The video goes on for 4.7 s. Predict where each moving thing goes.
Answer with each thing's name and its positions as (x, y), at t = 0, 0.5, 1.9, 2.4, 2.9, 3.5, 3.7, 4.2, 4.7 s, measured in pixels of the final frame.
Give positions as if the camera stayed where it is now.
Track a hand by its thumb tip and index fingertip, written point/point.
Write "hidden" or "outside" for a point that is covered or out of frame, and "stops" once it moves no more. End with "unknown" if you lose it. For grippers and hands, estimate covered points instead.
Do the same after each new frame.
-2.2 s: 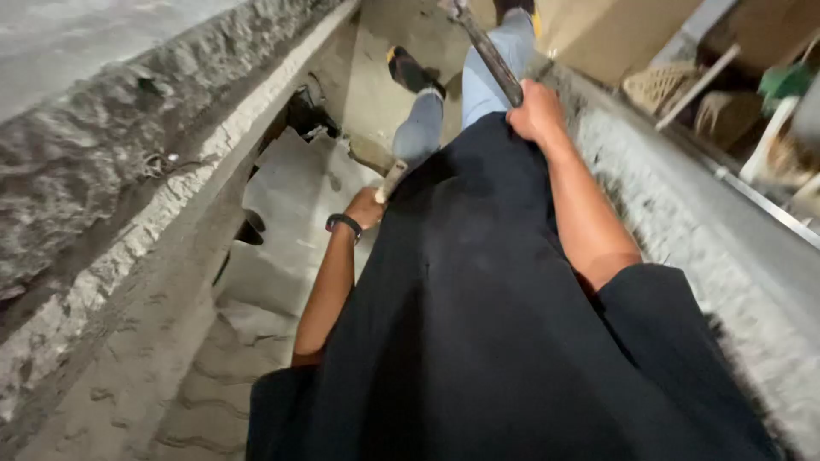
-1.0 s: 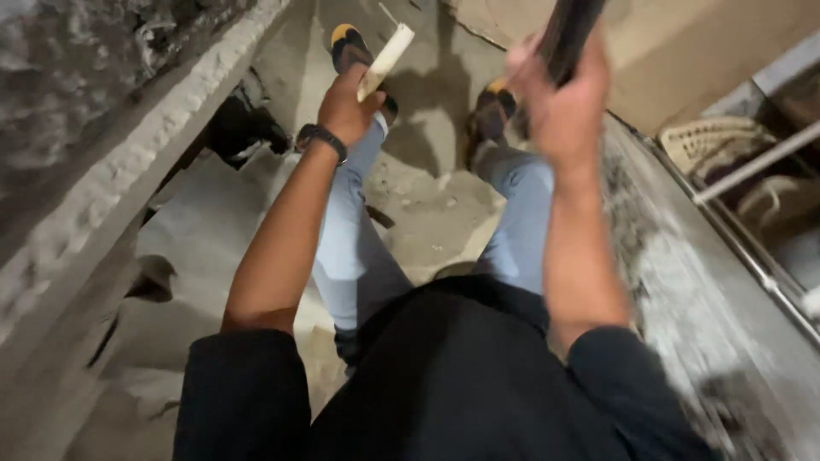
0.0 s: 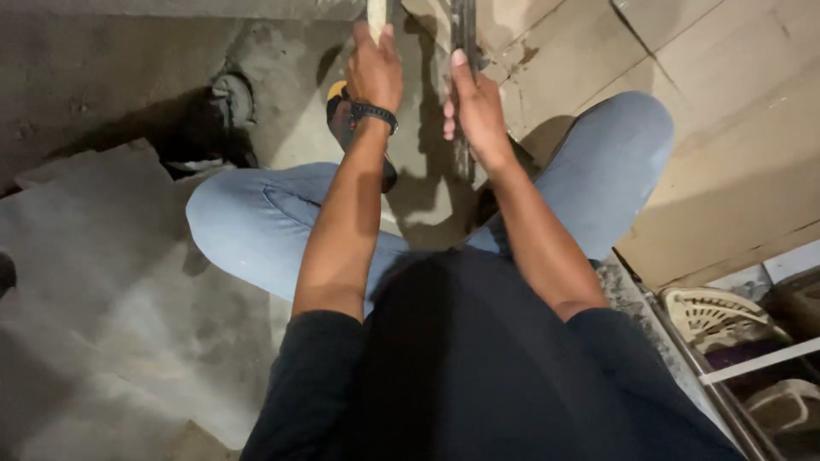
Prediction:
claw hammer with dark handle: (464, 45) (441, 29) (448, 39) (465, 43) (452, 63) (471, 63) (437, 60) (453, 55) (484, 60)
white stick with nail through its tip: (377, 18) (384, 3) (390, 10) (373, 10) stops
left hand: (385, 32)/(369, 31) (392, 28)/(377, 34) (394, 39)/(381, 45) (381, 42)/(370, 49) (381, 43)/(369, 45) (380, 43)/(366, 44) (380, 41)/(368, 49) (379, 37)/(363, 36) (379, 40)/(363, 39)
right hand: (461, 57)/(449, 96) (451, 41)/(429, 89) (452, 47)/(431, 78) (441, 65)/(442, 81) (427, 84)/(435, 100) (433, 81)/(426, 78) (411, 85)/(416, 96) (427, 74)/(421, 75) (438, 75)/(441, 73)

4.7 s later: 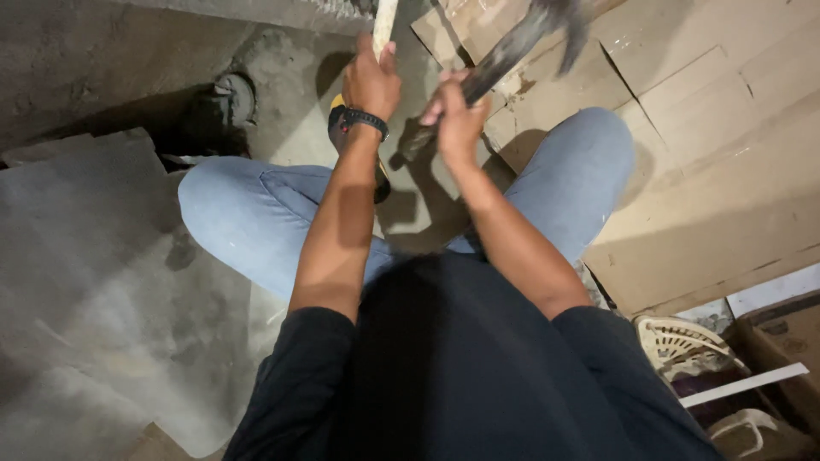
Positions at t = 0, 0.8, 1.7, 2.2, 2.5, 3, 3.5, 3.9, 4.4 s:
claw hammer with dark handle: (487, 73) (481, 73) (494, 54) (471, 63) (461, 62) (462, 67) (485, 70) (483, 70) (423, 67)
right hand: (443, 83)/(446, 81) (443, 85)/(443, 80) (468, 54)/(464, 65) (448, 63)/(447, 86) (471, 54)/(440, 93) (488, 65)/(437, 92) (499, 71)/(450, 92) (501, 81)/(448, 94) (436, 63)/(407, 109)

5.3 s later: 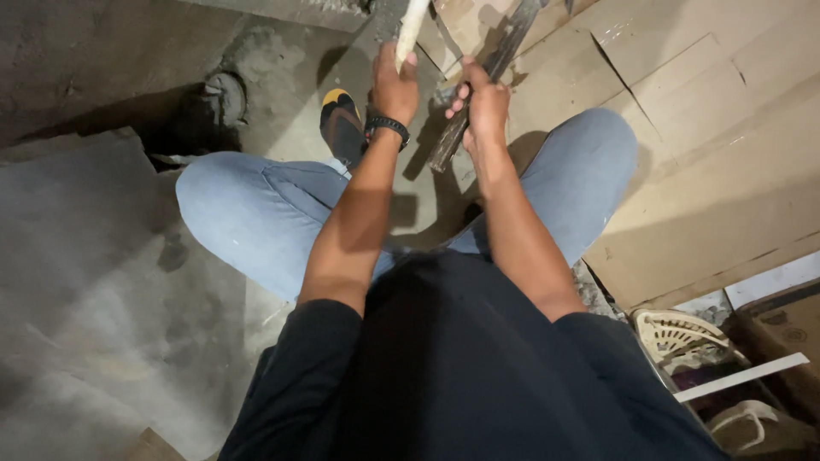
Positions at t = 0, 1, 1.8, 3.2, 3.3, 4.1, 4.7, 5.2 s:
claw hammer with dark handle: (497, 61) (465, 53) (414, 55) (474, 37) (430, 37) (424, 45) (444, 32) (429, 38)
white stick with nail through its tip: (410, 31) (381, 15) (374, 16) (370, 15) (370, 11) (367, 5) outside (354, 2)
left hand: (409, 59)/(402, 50) (391, 25)/(381, 16) (380, 29)/(371, 15) (380, 27)/(369, 23) (380, 25)/(370, 21) (377, 17)/(369, 13) (373, 33)/(368, 23) (364, 35)/(375, 37)
right hand: (472, 64)/(462, 59) (451, 53)/(442, 82) (415, 55)/(407, 96) (463, 46)/(427, 72) (442, 35)/(415, 82) (432, 31)/(409, 85) (411, 69)/(419, 82) (430, 64)/(436, 91)

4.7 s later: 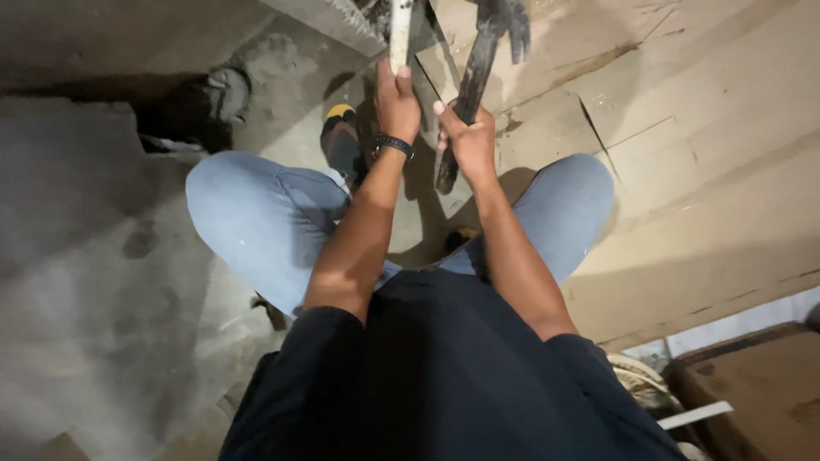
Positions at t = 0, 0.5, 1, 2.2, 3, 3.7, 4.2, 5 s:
claw hammer with dark handle: (474, 82) (459, 84) (435, 113) (464, 83) (507, 115) stops
white stick with nail through its tip: (398, 36) (392, 42) (407, 43) (408, 65) (446, 102) (452, 112) (455, 113) (457, 117)
left hand: (404, 71)/(399, 61) (396, 71)/(403, 74) (408, 85)/(404, 67) (406, 90)/(408, 96) (450, 123)/(438, 121) (457, 133)/(445, 132) stops
right hand: (439, 107)/(444, 119) (458, 106)/(456, 130) (439, 136)/(455, 130) (467, 97)/(466, 122) (501, 100)/(504, 111) stops

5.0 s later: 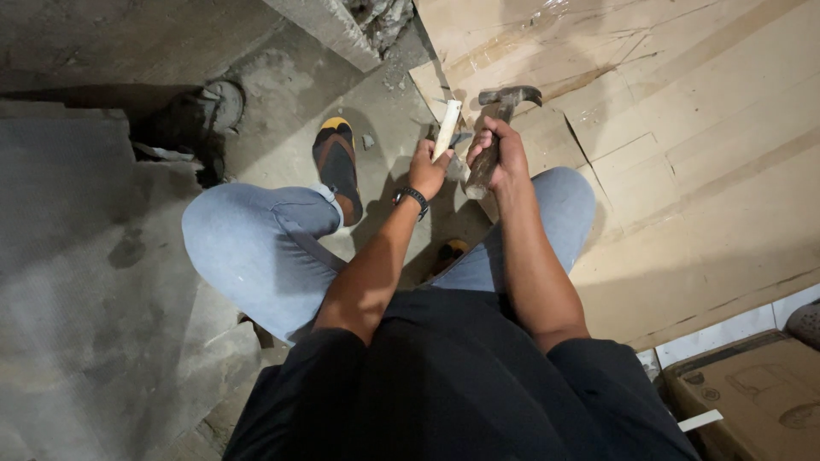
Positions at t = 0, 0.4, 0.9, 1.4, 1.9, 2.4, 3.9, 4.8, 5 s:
claw hammer with dark handle: (492, 134) (492, 134) (491, 134) (484, 112) (446, 103) (430, 89) (461, 92) (450, 87) (457, 83)
white stick with nail through its tip: (446, 131) (447, 133) (447, 131) (400, 60) (384, 59) (378, 55) (385, 67) (385, 61) (382, 58)
left hand: (448, 149)/(437, 148) (449, 153)/(438, 152) (448, 151)/(438, 150) (408, 87)/(402, 86) (389, 80)/(395, 88) (383, 80)/(395, 88) (392, 91)/(388, 96) (387, 88)/(386, 88) (388, 86)/(383, 88)
right hand: (490, 118)/(493, 130) (489, 118)/(492, 131) (488, 118)/(491, 130) (460, 132)/(467, 131) (448, 111)/(439, 137) (439, 91)/(423, 125) (471, 85)/(447, 124) (458, 86)/(437, 125) (468, 87)/(441, 123)

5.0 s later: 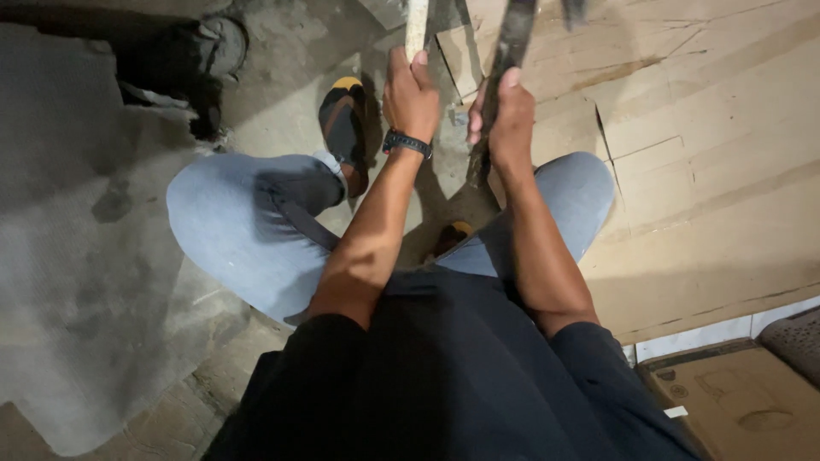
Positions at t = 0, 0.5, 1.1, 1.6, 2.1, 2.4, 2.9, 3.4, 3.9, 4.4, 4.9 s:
claw hammer with dark handle: (505, 67) (494, 68) (477, 73) (520, 82) (543, 78) (574, 73) (566, 69) (544, 60) (534, 55) (556, 46) (549, 59)
white stick with nail through its tip: (416, 26) (413, 35) (405, 32) (427, 28) (436, 27) (447, 24) (465, 7) outside outside outside (463, 0)
left hand: (420, 58)/(413, 61) (417, 55)/(415, 48) (411, 58)/(411, 57) (438, 55)/(414, 31) (443, 52)/(434, 39) (450, 44)/(442, 32) (465, 34)/(453, 34) (469, 30)/(455, 26) (471, 25)/(459, 34) (470, 23)/(457, 34) (460, 12)/(470, 39)
right hand: (518, 73)/(479, 109) (499, 78)/(469, 101) (482, 78)/(463, 110) (530, 65)/(499, 115) (540, 64)/(518, 102) (610, 69)/(543, 95) (585, 68)/(530, 88) (547, 67)/(500, 95) (553, 50)/(496, 94) (574, 60)/(506, 86) (517, 68)/(521, 96)

